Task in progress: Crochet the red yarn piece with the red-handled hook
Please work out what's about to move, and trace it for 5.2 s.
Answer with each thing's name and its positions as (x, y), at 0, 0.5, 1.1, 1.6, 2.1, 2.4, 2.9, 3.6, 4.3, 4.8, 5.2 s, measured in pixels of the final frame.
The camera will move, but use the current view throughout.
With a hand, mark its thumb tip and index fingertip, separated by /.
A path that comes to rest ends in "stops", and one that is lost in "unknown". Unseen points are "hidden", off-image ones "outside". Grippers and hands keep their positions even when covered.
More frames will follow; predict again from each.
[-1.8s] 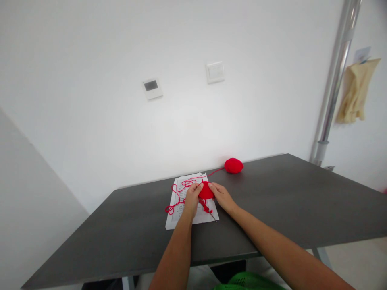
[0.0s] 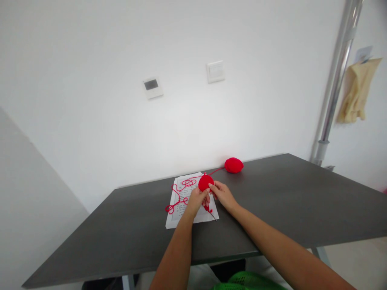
red crocheted piece: (206, 183) (207, 181) (205, 183) (207, 187) (207, 189) (207, 189) (208, 196) (208, 193) stops
left hand: (211, 188)/(209, 196) (209, 187)/(208, 191) (202, 183)/(203, 190) (202, 182)/(204, 191) (202, 183)/(201, 191) (203, 183)/(202, 189) (208, 188)/(205, 190) (205, 186)/(203, 187) stops
right hand: (208, 183)/(211, 192) (209, 182)/(212, 191) (205, 187)/(207, 193) (211, 181)/(210, 189) (210, 182)/(212, 191) (210, 182)/(212, 191) (209, 186)/(210, 192) (212, 182)/(211, 188) (214, 181)/(210, 181) (214, 183)/(210, 182) (216, 182)/(213, 179)

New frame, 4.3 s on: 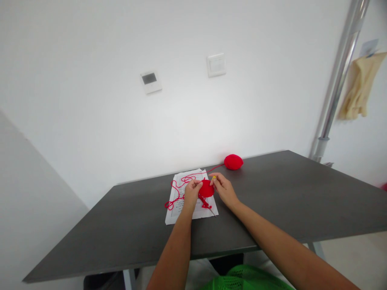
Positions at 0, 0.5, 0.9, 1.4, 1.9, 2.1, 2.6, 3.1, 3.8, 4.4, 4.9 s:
right hand: (213, 178)/(210, 177) (213, 180)/(209, 178) (215, 179)/(212, 176) (213, 180)/(210, 178) (212, 180)/(211, 179) (211, 181)/(210, 181) (214, 177)/(211, 181) (210, 181)/(209, 185) (210, 181)/(210, 186) (215, 178)/(213, 177) (213, 180)/(209, 176)

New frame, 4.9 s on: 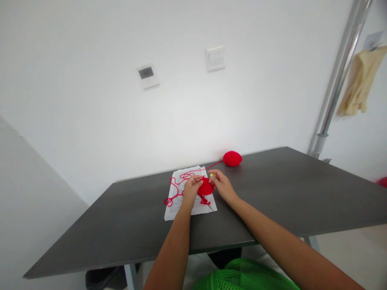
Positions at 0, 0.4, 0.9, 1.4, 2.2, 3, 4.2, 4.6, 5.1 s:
right hand: (212, 176)/(208, 173) (214, 177)/(209, 178) (208, 183)/(206, 185) (209, 181)/(207, 185) (212, 174)/(211, 174) (210, 184)/(210, 181) (210, 183)/(211, 182) (209, 182)/(211, 181) (207, 181)/(210, 179)

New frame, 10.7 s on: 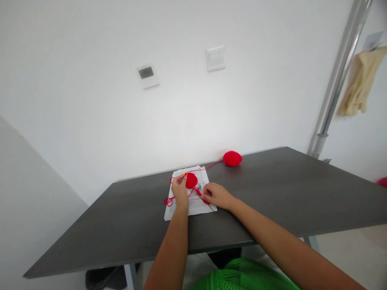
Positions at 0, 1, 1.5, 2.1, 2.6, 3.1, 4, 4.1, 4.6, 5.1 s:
red crocheted piece: (191, 180) (197, 187) (205, 191) (197, 185) (199, 185) (202, 187) (203, 187) (203, 187) (205, 188) (207, 190)
red-handled crochet hook: (203, 197) (209, 189) (214, 174) (227, 173) (223, 179) (224, 177) (222, 178) (222, 178) (219, 178) (215, 180)
small yellow stitch marker: (186, 174) (194, 179) (204, 181) (194, 176) (196, 176) (200, 178) (200, 178) (200, 178) (203, 178) hidden
printed paper pattern sheets: (190, 193) (190, 191) (199, 191) stops
left hand: (186, 176)/(184, 176) (195, 181)/(192, 179) (204, 184)/(202, 182) (195, 179)/(192, 178) (197, 179)/(195, 175) (201, 181)/(199, 178) (202, 180)/(199, 177) (202, 180)/(199, 178) (204, 180)/(202, 179) (206, 182)/(202, 181)
right hand: (203, 196)/(206, 196) (210, 191)/(210, 191) (215, 176)/(215, 176) (227, 166)/(222, 170) (218, 170)/(217, 168) (214, 170)/(211, 177) (213, 171)/(210, 179) (212, 171)/(210, 179) (208, 177)/(208, 178) (206, 184)/(207, 179)

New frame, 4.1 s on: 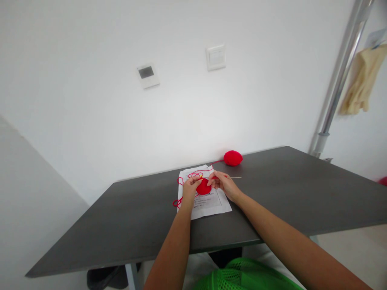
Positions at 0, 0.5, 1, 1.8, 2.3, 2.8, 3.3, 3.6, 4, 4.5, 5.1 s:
red crocheted piece: (204, 187) (206, 187) (208, 190) (212, 186) (212, 186) (212, 186) (210, 186) (211, 185) (211, 186) (206, 187) (205, 189)
red-handled crochet hook: (223, 177) (220, 178) (216, 180) (220, 177) (220, 177) (220, 177) (206, 191) (201, 189) stops
right hand: (213, 171)/(211, 179) (209, 177)/(209, 178) (207, 184)/(208, 179) (210, 180)/(212, 176) (210, 180)/(212, 176) (210, 180)/(212, 176) (209, 180)/(212, 178) (210, 179)/(212, 177) (210, 180)/(213, 179) (209, 184)/(207, 183) (204, 193)/(198, 186)

